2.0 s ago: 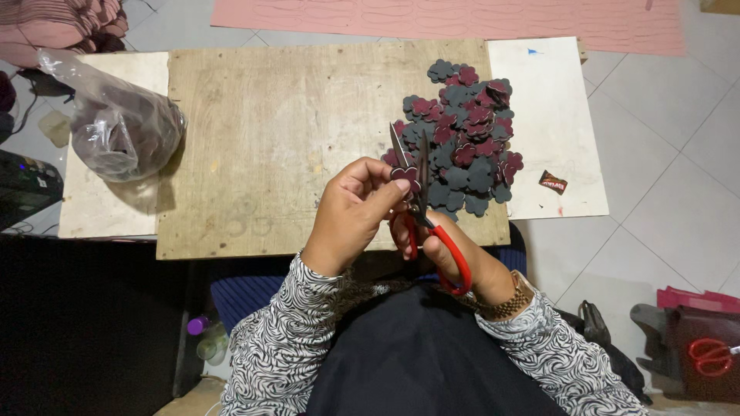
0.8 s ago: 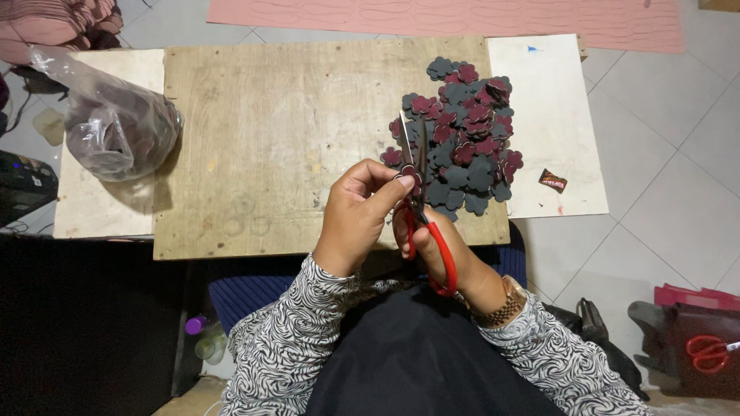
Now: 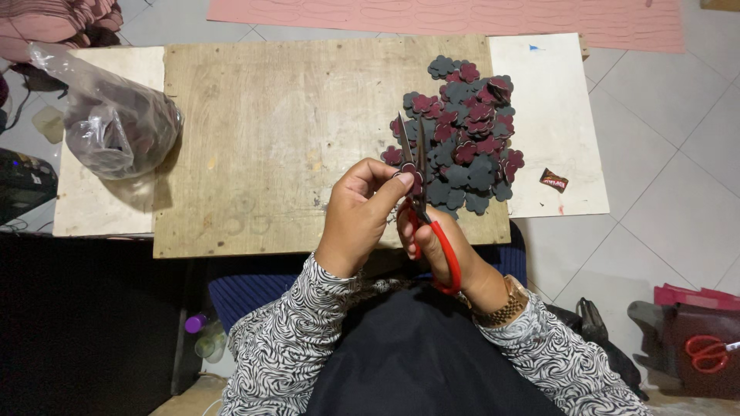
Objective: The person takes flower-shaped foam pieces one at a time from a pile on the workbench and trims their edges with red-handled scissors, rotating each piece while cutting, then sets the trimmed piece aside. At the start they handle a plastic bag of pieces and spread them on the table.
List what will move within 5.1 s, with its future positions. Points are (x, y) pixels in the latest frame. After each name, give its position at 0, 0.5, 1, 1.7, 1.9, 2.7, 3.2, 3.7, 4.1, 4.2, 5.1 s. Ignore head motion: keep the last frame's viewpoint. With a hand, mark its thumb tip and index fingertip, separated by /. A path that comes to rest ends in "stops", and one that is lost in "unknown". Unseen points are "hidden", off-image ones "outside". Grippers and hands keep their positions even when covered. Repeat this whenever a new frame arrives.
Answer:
maroon foam flower piece: (408, 177) (407, 177) (398, 178) (386, 175) (379, 166) (374, 167) (393, 166) (402, 166) (402, 165) (402, 162) (394, 165)
left hand: (406, 178)/(404, 181) (404, 177)/(402, 181) (393, 173)/(392, 177) (383, 167)/(383, 171) (378, 169)/(375, 164) (368, 167)/(370, 159) (390, 175)/(383, 163) (399, 176)/(389, 170) (400, 175)/(391, 169) (398, 171)/(389, 164) (384, 171)/(380, 167)
right hand: (427, 233)/(408, 236) (426, 229)/(409, 236) (421, 229)/(410, 239) (419, 228)/(413, 243) (412, 221)/(409, 237) (402, 242)/(392, 232) (404, 245)/(391, 231) (407, 238)/(393, 220) (416, 237)/(400, 236) (421, 233)/(402, 235) (420, 235)/(407, 244)

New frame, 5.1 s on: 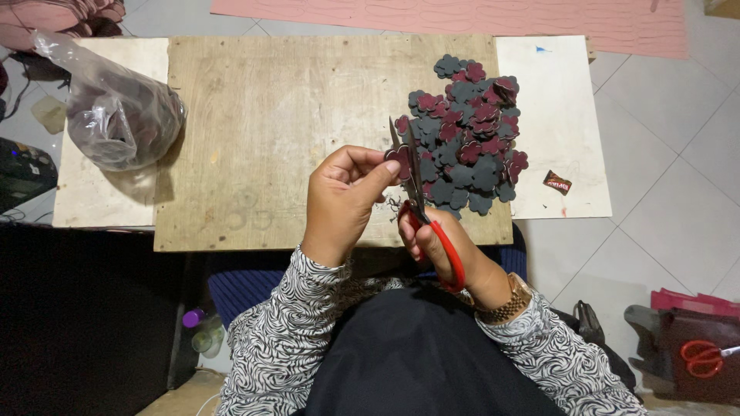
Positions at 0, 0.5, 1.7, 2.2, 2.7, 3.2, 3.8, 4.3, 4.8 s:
maroon foam flower piece: (399, 161) (398, 168) (412, 183) (412, 184) (413, 180) (409, 179) (400, 177) (396, 177) (382, 164)
left hand: (390, 167)/(385, 163) (393, 175)/(386, 166) (408, 185)/(408, 184) (410, 183)/(406, 184) (408, 180)/(408, 181) (403, 176)/(404, 180) (394, 174)/(394, 175) (394, 171)/(392, 173) (380, 166)/(386, 160)
right hand: (425, 231)/(411, 240) (421, 242)/(406, 239) (437, 241)/(404, 235) (436, 237)/(411, 238) (432, 233)/(408, 233) (426, 231)/(407, 232) (423, 231)/(412, 238) (419, 230)/(413, 241) (414, 225)/(410, 235)

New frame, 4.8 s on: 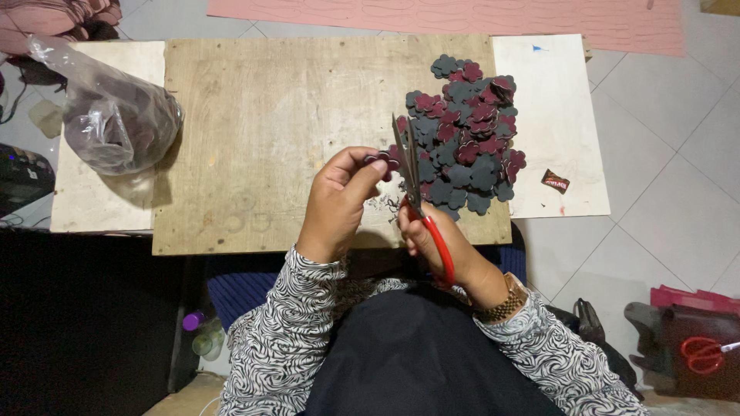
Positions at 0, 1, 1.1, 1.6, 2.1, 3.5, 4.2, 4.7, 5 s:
red-handled scissors: (414, 203) (415, 212) (420, 211) (430, 208) (427, 208) (427, 212) stops
maroon foam flower piece: (380, 164) (400, 164) (407, 166) (418, 165) (414, 163) (413, 176) (417, 185) stops
left hand: (378, 166)/(384, 160) (394, 173)/(376, 145) (401, 177)/(381, 147) (413, 177)/(389, 154) (409, 176)/(384, 154) (407, 180)/(406, 176) (413, 185)/(412, 177) (411, 185)/(411, 185) (413, 184)/(411, 184)
right hand: (412, 226)/(408, 236) (415, 244)/(395, 235) (422, 245)/(398, 233) (430, 244)/(407, 231) (436, 240)/(410, 235) (442, 248)/(410, 240) (445, 245)/(411, 237) (439, 245)/(416, 243) (435, 243)/(412, 239)

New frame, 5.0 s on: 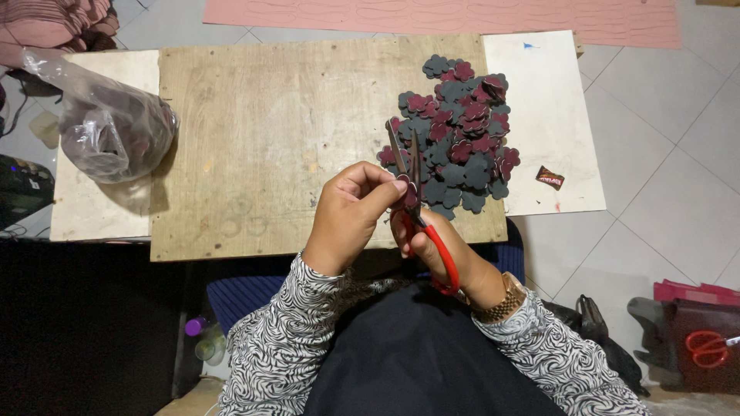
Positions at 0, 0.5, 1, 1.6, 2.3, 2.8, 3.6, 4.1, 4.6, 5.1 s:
maroon foam flower piece: (404, 191) (400, 188) (395, 189) (384, 178) (379, 167) (380, 170) (374, 177) (375, 183) (382, 190) (393, 194)
left hand: (400, 185)/(398, 185) (396, 182)/(393, 184) (390, 184)/(388, 182) (383, 177)/(383, 168) (379, 173)/(381, 164) (381, 175)/(371, 154) (376, 182)/(356, 160) (370, 183)/(365, 176) (383, 188)/(374, 187) (393, 194)/(390, 195)
right hand: (422, 242)/(402, 239) (420, 236)/(404, 238) (415, 234)/(407, 242) (415, 221)/(403, 226) (403, 237)/(391, 232) (405, 237)/(395, 234) (411, 240)/(411, 247) (412, 245)/(406, 249) (419, 245)/(405, 246) (424, 247)/(402, 246)

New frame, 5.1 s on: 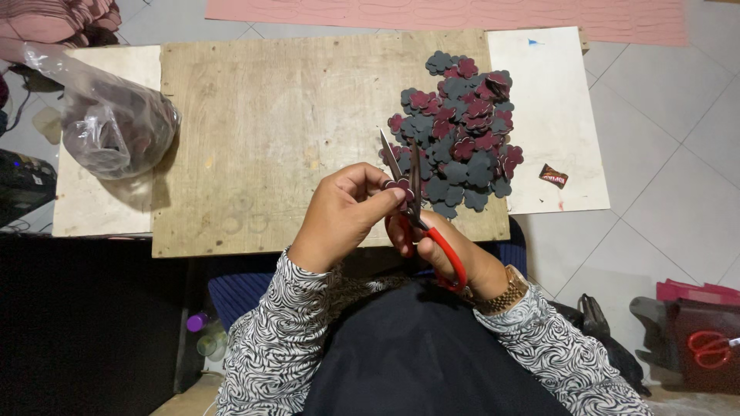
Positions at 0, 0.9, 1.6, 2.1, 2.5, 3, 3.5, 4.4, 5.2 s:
maroon foam flower piece: (398, 192) (403, 185) (398, 183) (398, 187) (394, 187) (383, 179) (373, 169) (379, 169) (386, 167)
left hand: (397, 192)/(394, 192) (403, 186)/(398, 189) (392, 175)/(395, 175) (395, 178)/(396, 182) (391, 178)/(394, 180) (388, 180)/(386, 173) (378, 168)/(381, 164) (384, 177)/(377, 154) (391, 172)/(369, 151)
right hand: (429, 245)/(405, 244) (421, 228)/(403, 235) (419, 229)/(401, 232) (416, 232)/(406, 235) (416, 227)/(408, 237) (413, 229)/(412, 238) (410, 225)/(403, 234) (406, 235)/(398, 237) (402, 231)/(404, 231)

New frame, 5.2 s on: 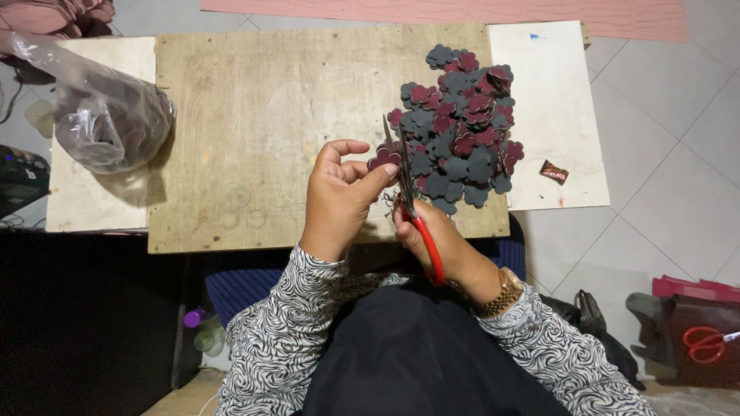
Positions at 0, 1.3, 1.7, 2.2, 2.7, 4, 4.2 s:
maroon foam flower piece: (384, 163) (376, 162) (374, 163) (368, 157) (370, 157) (391, 177) (390, 175)
left hand: (389, 168)/(367, 147) (377, 165)/(369, 160) (374, 168)/(363, 158) (369, 155)/(361, 147) (374, 160)/(369, 148) (391, 171)/(391, 179) (390, 171)/(391, 174)
right hand: (399, 229)/(402, 228) (411, 230)/(412, 238) (411, 230)/(414, 240) (422, 228)/(401, 230) (416, 225)/(400, 226) (413, 226)/(400, 226) (415, 225)/(390, 208)

